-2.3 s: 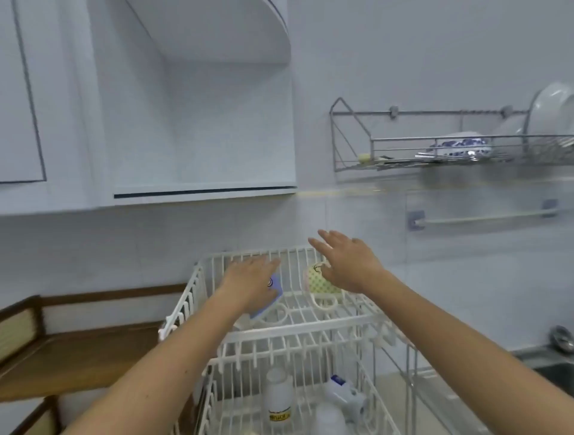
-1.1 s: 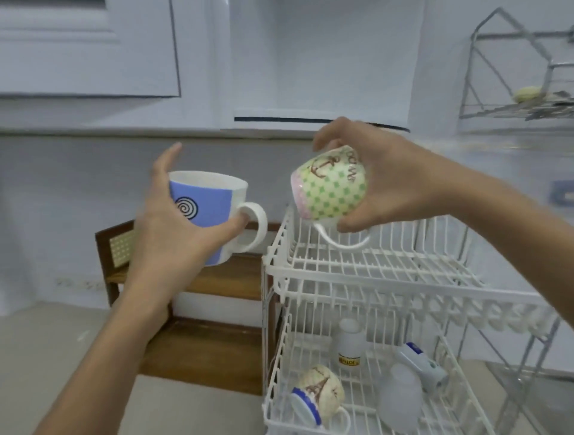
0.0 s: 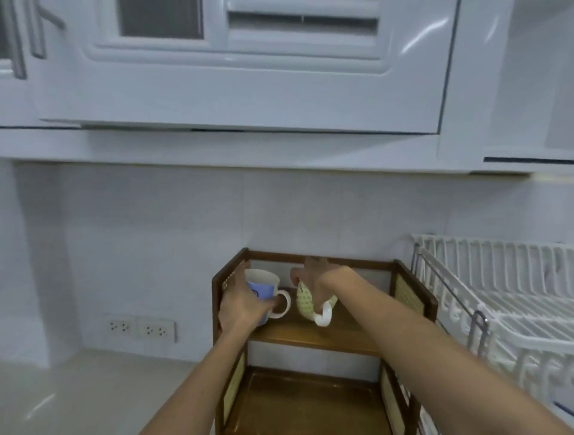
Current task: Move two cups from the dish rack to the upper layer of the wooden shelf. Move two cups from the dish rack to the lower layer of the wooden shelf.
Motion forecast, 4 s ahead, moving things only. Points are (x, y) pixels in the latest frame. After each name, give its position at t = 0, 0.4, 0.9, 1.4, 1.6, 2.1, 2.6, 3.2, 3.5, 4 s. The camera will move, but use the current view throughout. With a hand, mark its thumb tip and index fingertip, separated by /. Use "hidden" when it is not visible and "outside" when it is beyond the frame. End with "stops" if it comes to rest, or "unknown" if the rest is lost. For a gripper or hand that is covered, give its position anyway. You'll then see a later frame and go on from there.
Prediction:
left hand: (281, 296)/(245, 266) (282, 291)/(248, 264) (297, 336)/(285, 298) outside outside outside/(472, 418) outside/(500, 405) outside outside outside/(254, 405)
right hand: (320, 308)/(298, 281) (317, 306)/(291, 281) (330, 353)/(331, 306) outside outside outside outside outside outside outside

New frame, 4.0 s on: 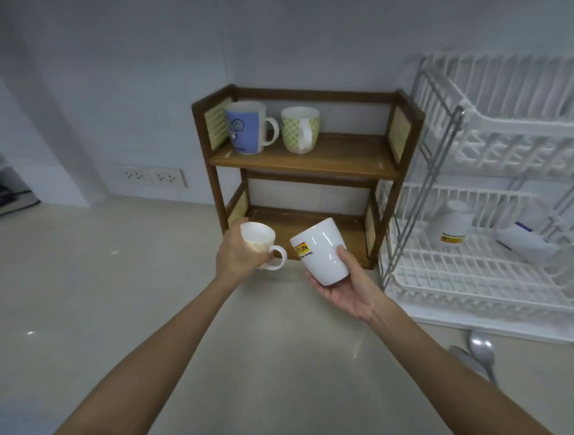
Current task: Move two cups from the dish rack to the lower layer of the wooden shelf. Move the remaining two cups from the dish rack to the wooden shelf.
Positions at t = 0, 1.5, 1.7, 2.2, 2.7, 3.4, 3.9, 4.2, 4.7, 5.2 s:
cream Eiffel Tower mug: (257, 240) (253, 224) stops
white Jotun mug: (321, 252) (306, 217) (302, 221) stops
white Jotun mug: (451, 223) (451, 223) (451, 223) (451, 223) (451, 223) (451, 223) (448, 222) (438, 213) (498, 243) (372, 267)
tall white mug with blue logo: (527, 243) (527, 243) (527, 243) (527, 243) (527, 243) (527, 243) (516, 234) (507, 234) outside (524, 282)
left hand: (277, 250)/(247, 219) (266, 285)/(257, 265) (270, 293)/(256, 270) (272, 291)/(257, 270) (293, 299)/(291, 275) (467, 254)/(484, 235) (445, 227)/(478, 224) (436, 221)/(464, 224) (529, 273)/(486, 219) (402, 286)/(354, 255)
right hand: (331, 248)/(314, 255) (288, 220)/(312, 220) (282, 225)/(310, 223) (282, 234)/(313, 224) (313, 265)/(323, 248) (540, 259)/(544, 238) (524, 254)/(535, 231) (512, 254)/(521, 226) (569, 251)/outside (511, 316)/(487, 246)

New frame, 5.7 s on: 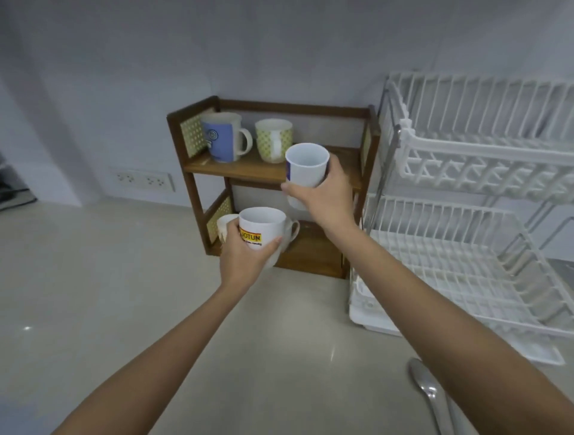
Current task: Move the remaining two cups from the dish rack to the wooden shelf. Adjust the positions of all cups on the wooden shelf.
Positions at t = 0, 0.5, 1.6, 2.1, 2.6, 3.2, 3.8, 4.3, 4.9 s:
blue cartoon face mug: (222, 137) (222, 137) (222, 137) (222, 137) (222, 137) (226, 145) (236, 142) stops
white Jotun mug: (262, 231) (277, 224) (322, 233) stops
tall white mug with blue logo: (306, 172) (328, 144) stops
left hand: (280, 237)/(249, 219) (290, 229)/(263, 208) (334, 242)/(311, 221) (329, 246)/(310, 224) (264, 231)/(268, 213) (235, 128)/(232, 101) (242, 129)/(236, 121) (234, 126)/(239, 109) (233, 129)/(232, 112)
right hand: (281, 186)/(313, 155) (309, 146)/(339, 133) (290, 330)/(312, 302) (292, 331)/(312, 303) (279, 304)/(299, 278) (272, 118)/(292, 108) (260, 135)/(291, 114) (259, 134)/(287, 119) (265, 138)/(278, 114)

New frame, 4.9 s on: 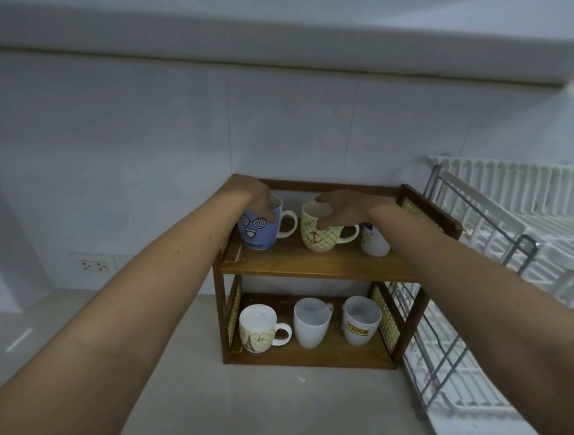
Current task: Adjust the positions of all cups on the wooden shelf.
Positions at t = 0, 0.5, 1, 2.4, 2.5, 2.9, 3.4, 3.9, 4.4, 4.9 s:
blue cartoon face mug: (260, 225) (255, 212) (255, 212) (255, 212) (255, 212) (258, 227) (260, 224) (258, 210) stops
tall white mug with blue logo: (375, 239) (379, 232) (385, 230) (378, 230) stops
left hand: (273, 216)/(262, 193) (339, 214)/(319, 185) (339, 222)/(314, 197) (337, 223)/(314, 196) (337, 224)/(314, 196) (290, 218)/(277, 192) (280, 217)/(259, 190) (288, 234)/(284, 208) (262, 343)/(267, 299) (267, 340)/(270, 304)
right hand: (315, 227)/(316, 196) (362, 215)/(385, 215) (379, 219)/(377, 198) (369, 218)/(387, 214) (369, 218)/(386, 213) (345, 211)/(357, 194) (316, 225)/(336, 208) (320, 243)/(320, 228) (313, 330)/(305, 296) (314, 334)/(298, 294)

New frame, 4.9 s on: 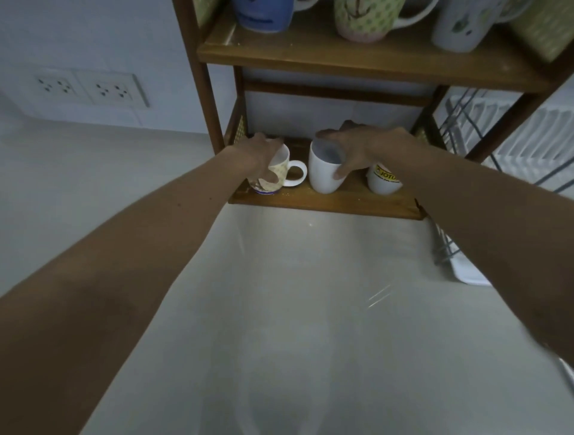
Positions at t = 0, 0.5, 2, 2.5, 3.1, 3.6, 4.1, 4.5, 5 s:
cream Eiffel Tower mug: (272, 170) (274, 158) (274, 158) (276, 160) (276, 159) (268, 165) (268, 163) (271, 158) (276, 155)
white Jotun mug: (326, 167) (331, 163) (327, 162) (327, 161) (340, 162) (343, 161) (341, 161) (342, 158) (336, 156)
left hand: (277, 181)/(281, 142) (275, 168)/(280, 124) (271, 171)/(279, 128) (273, 173)/(279, 131) (272, 173)/(279, 130) (292, 159)/(256, 142) (289, 153)/(272, 134) (269, 163)/(280, 129) (278, 161)/(283, 124)
right hand: (334, 177)/(318, 131) (345, 175)/(319, 135) (316, 164)/(320, 132) (312, 161)/(319, 128) (341, 164)/(320, 143) (335, 165)/(331, 131) (353, 171)/(323, 146) (330, 164)/(331, 124) (334, 165)/(318, 124)

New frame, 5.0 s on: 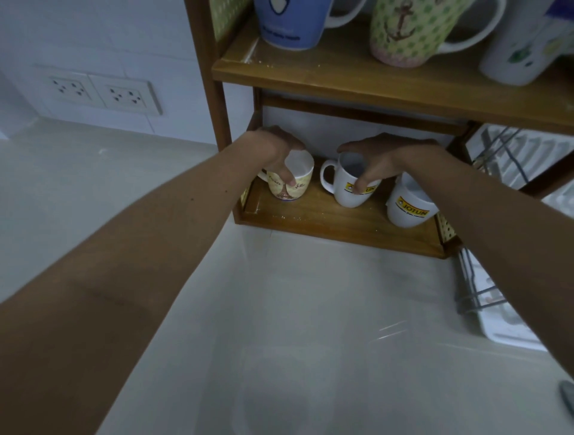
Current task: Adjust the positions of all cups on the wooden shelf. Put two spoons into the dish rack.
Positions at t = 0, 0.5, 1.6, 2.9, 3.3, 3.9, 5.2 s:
metal spoon: hidden outside hidden outside outside outside (567, 277)
left hand: (292, 183)/(301, 143) (302, 186)/(310, 145) (358, 222)/(370, 173) outside/(570, 428) outside/(566, 414) outside (564, 245)/(555, 239)
right hand: (353, 192)/(338, 145) (357, 178)/(363, 133) (405, 194)/(422, 156) outside outside outside outside

